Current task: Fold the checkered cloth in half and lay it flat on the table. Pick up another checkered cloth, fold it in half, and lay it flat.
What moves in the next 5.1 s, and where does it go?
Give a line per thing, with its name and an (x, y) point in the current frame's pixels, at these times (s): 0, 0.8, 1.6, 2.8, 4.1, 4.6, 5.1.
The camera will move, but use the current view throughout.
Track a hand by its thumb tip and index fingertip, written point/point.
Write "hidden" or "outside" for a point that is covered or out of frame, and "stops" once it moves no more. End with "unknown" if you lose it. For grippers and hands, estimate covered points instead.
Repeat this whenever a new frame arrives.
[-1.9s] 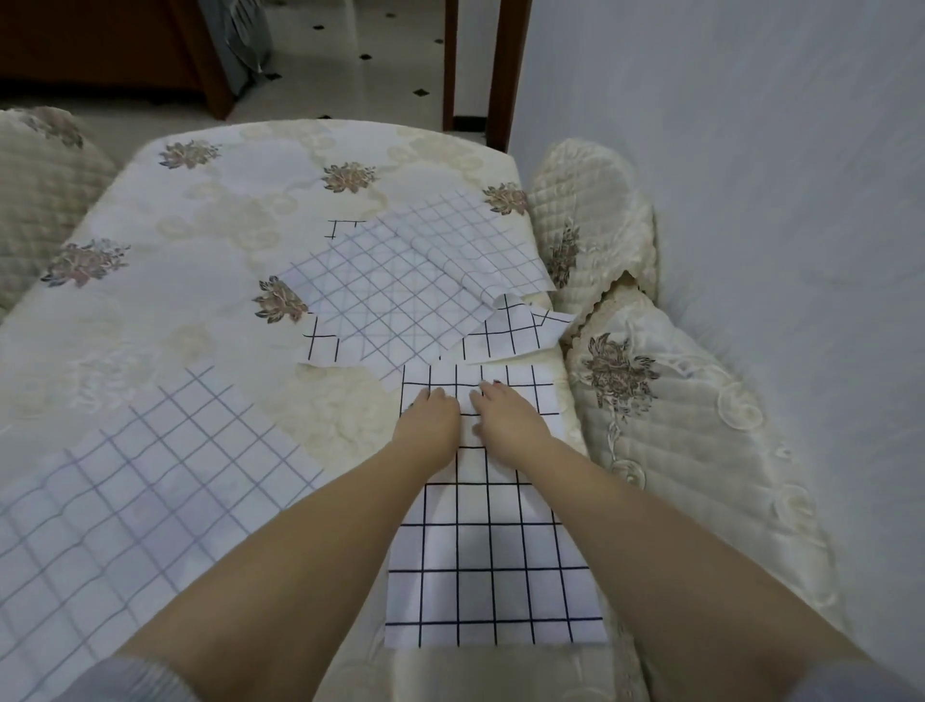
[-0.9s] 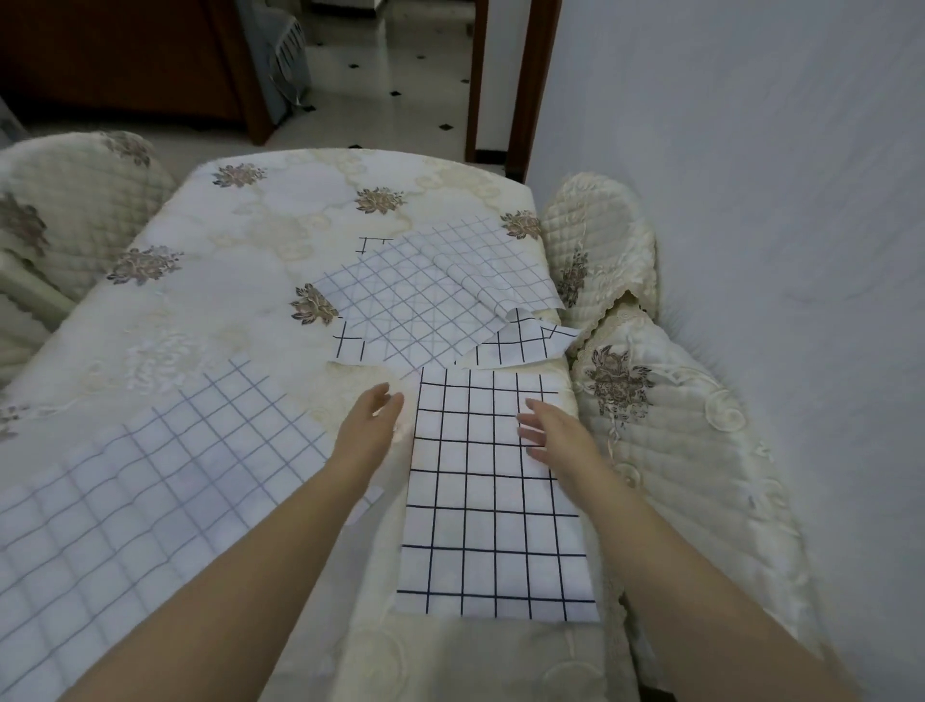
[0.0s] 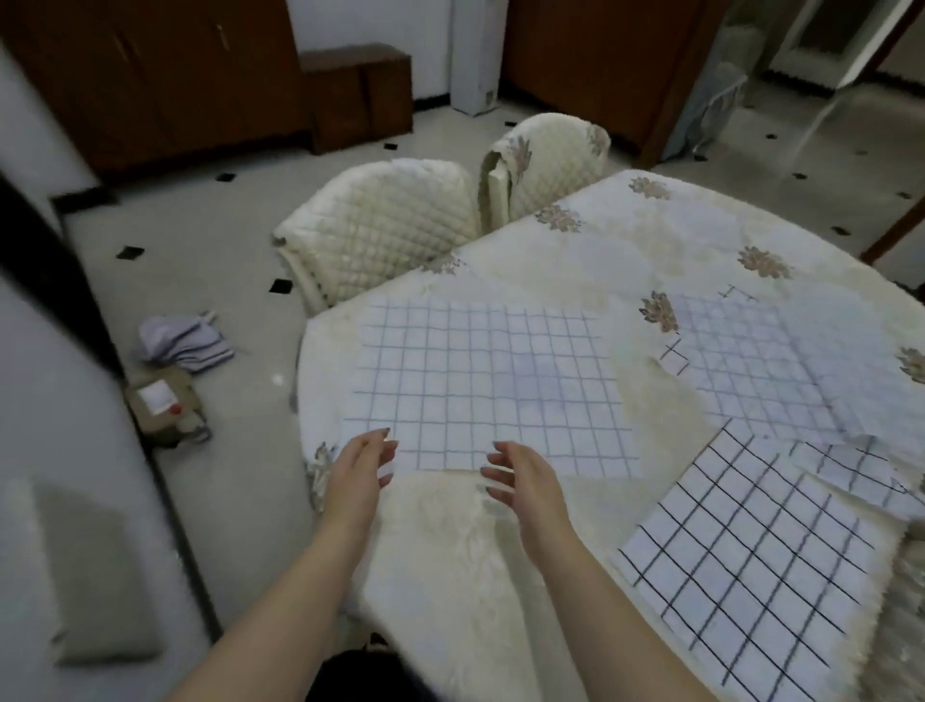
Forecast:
white checkered cloth: (487, 386) (487, 386) (487, 386) (497, 375) (524, 349) (507, 340) (493, 343)
left hand: (377, 436)/(391, 433) (239, 397)/(256, 395) (382, 315)/(396, 322) (427, 396)/(441, 361) (476, 344)/(485, 304) (458, 342)/(472, 298) (444, 340)/(453, 297)
right hand: (509, 448)/(491, 448) (339, 396)/(328, 400) (434, 358)/(429, 356) (459, 411)/(497, 399) (466, 368)/(495, 357) (444, 368)/(479, 350) (438, 362)/(470, 352)

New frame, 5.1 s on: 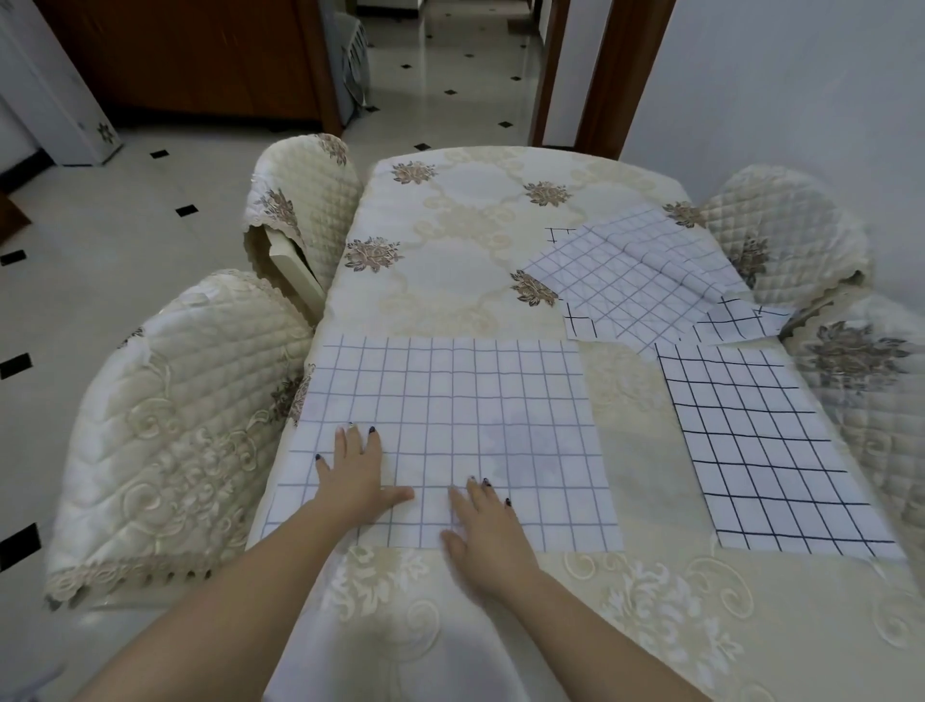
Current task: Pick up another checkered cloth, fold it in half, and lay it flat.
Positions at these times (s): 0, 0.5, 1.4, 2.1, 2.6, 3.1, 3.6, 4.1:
white checkered cloth: (444, 434) (449, 438) (454, 441) (453, 431) (456, 434) (462, 445) (506, 433) (523, 449)
left hand: (412, 483)/(369, 425) (314, 515)/(270, 498) (325, 488)/(309, 478) (442, 446)/(447, 454) (433, 434)/(482, 445) (429, 489)/(429, 506) (466, 506)/(492, 516) (453, 497)/(460, 498)
right hand: (446, 521)/(456, 474) (586, 510)/(624, 493) (576, 484)/(579, 484) (467, 440)/(484, 482) (468, 456)/(476, 458) (525, 426)/(521, 453) (587, 436)/(584, 436) (602, 505)/(608, 500)

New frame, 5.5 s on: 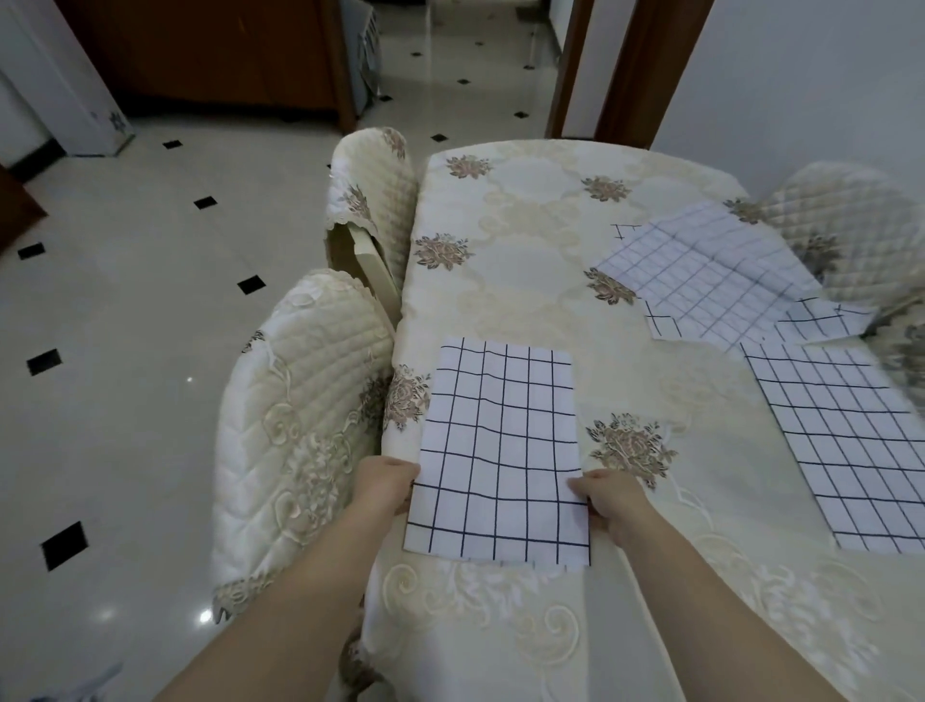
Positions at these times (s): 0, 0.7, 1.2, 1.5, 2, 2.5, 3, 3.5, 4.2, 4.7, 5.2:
left hand: (417, 473)/(417, 479) (426, 505)/(425, 504) (428, 449)/(420, 434) (466, 416)/(457, 396) (471, 392)/(460, 363) (473, 395)/(459, 359) (482, 448)/(459, 400) (481, 511)/(454, 456) (422, 503)/(406, 501) (428, 469)/(412, 470) (424, 460)/(422, 475)
right hand: (562, 487)/(571, 489) (577, 509)/(590, 518) (575, 455)/(576, 447) (493, 434)/(491, 408) (478, 388)/(480, 362) (482, 396)/(494, 357) (492, 448)/(510, 400) (508, 514)/(527, 461) (592, 506)/(607, 507) (580, 481)/(594, 481) (581, 463)/(589, 475)

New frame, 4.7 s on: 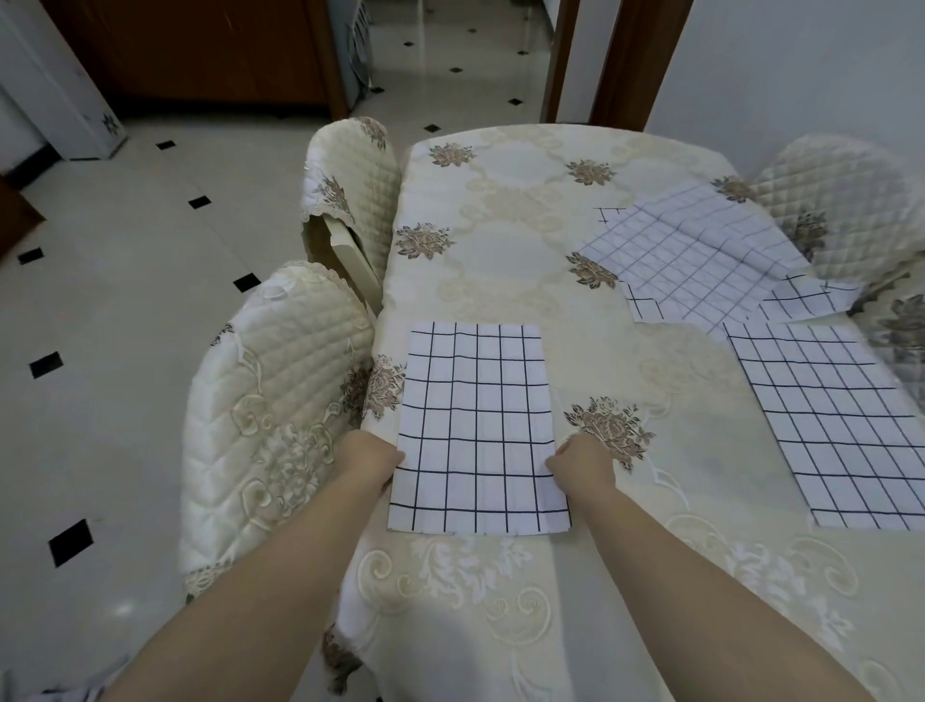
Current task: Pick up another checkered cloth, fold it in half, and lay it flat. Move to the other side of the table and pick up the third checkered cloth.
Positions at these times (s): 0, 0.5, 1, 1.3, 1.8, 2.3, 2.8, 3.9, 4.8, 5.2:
left hand: (405, 457)/(390, 457) (400, 447)/(398, 462) (346, 402)/(371, 408) (209, 416)/(241, 402) outside outside outside (71, 196)/(92, 205) (247, 92)/(257, 101) (334, 65)/(340, 74)
right hand: (557, 465)/(568, 464) (557, 446)/(564, 458) (538, 384)/(513, 391) (436, 344)/(399, 359) (21, 452)/outside outside outside (165, 196)/(155, 206) (294, 110)/(286, 114) (366, 82)/(360, 87)

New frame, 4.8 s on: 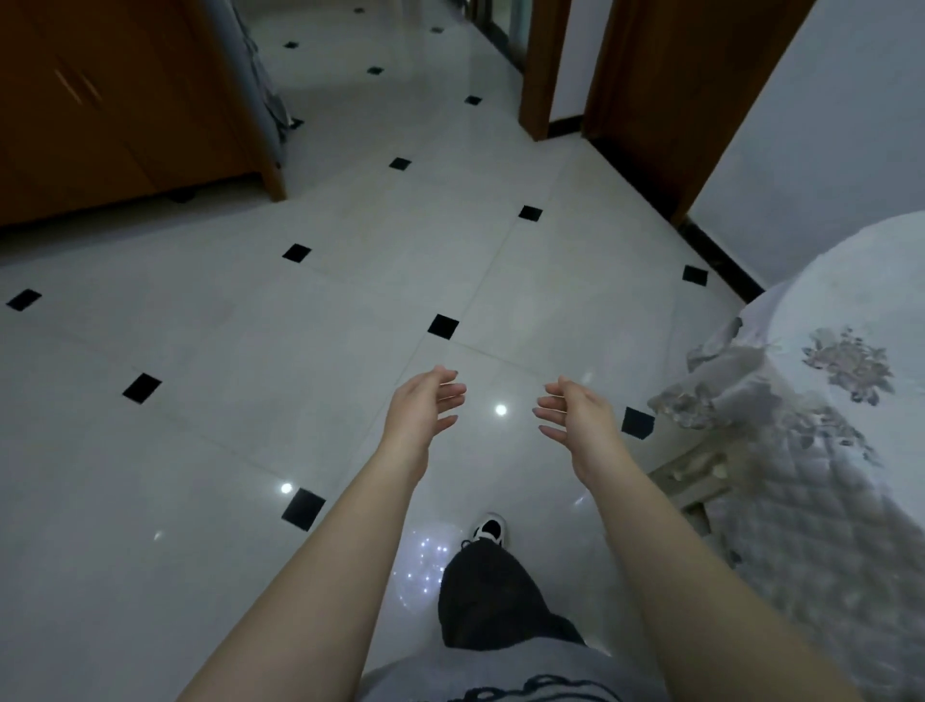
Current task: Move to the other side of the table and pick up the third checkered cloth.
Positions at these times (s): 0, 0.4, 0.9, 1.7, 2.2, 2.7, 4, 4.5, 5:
left hand: (439, 371)/(458, 379) (563, 240)/(575, 254) (694, 206)/(702, 218) (907, 195)/(904, 210) outside outside outside outside outside
right hand: (561, 381)/(544, 392) (657, 267)/(636, 275) (779, 257)/(755, 262) outside outside outside outside outside outside

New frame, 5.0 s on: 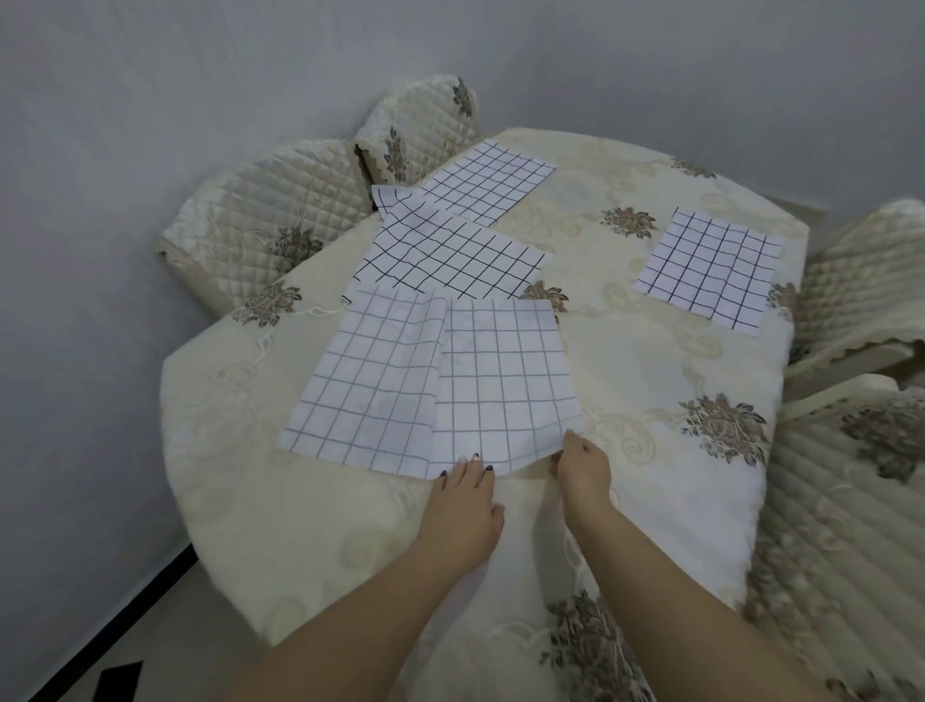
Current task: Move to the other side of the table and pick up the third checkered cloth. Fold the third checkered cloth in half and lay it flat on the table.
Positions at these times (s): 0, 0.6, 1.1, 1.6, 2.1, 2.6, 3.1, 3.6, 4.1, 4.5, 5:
white checkered cloth: (438, 379) (446, 386) (445, 388) (457, 386) (467, 365) (497, 392) (513, 412) (521, 417) (587, 437) (622, 454) (625, 460)
left hand: (496, 496)/(487, 456) (330, 455)/(289, 445) (311, 444)/(310, 450) (416, 399)/(409, 431) (508, 420)/(516, 434) (440, 430)/(445, 417) (449, 470)/(449, 471) (450, 468)/(449, 472) (499, 469)/(496, 467) (527, 476)/(524, 475) (521, 481)/(522, 481)
right hand: (570, 434)/(559, 459) (572, 440)/(571, 447) (577, 448)/(582, 447) (524, 417)/(523, 415) (504, 400)/(500, 411) (562, 428)/(565, 426) (583, 483)/(584, 480) (586, 505)/(588, 511) (636, 550)/(639, 555) (666, 581)/(666, 586) (673, 580)/(673, 588)

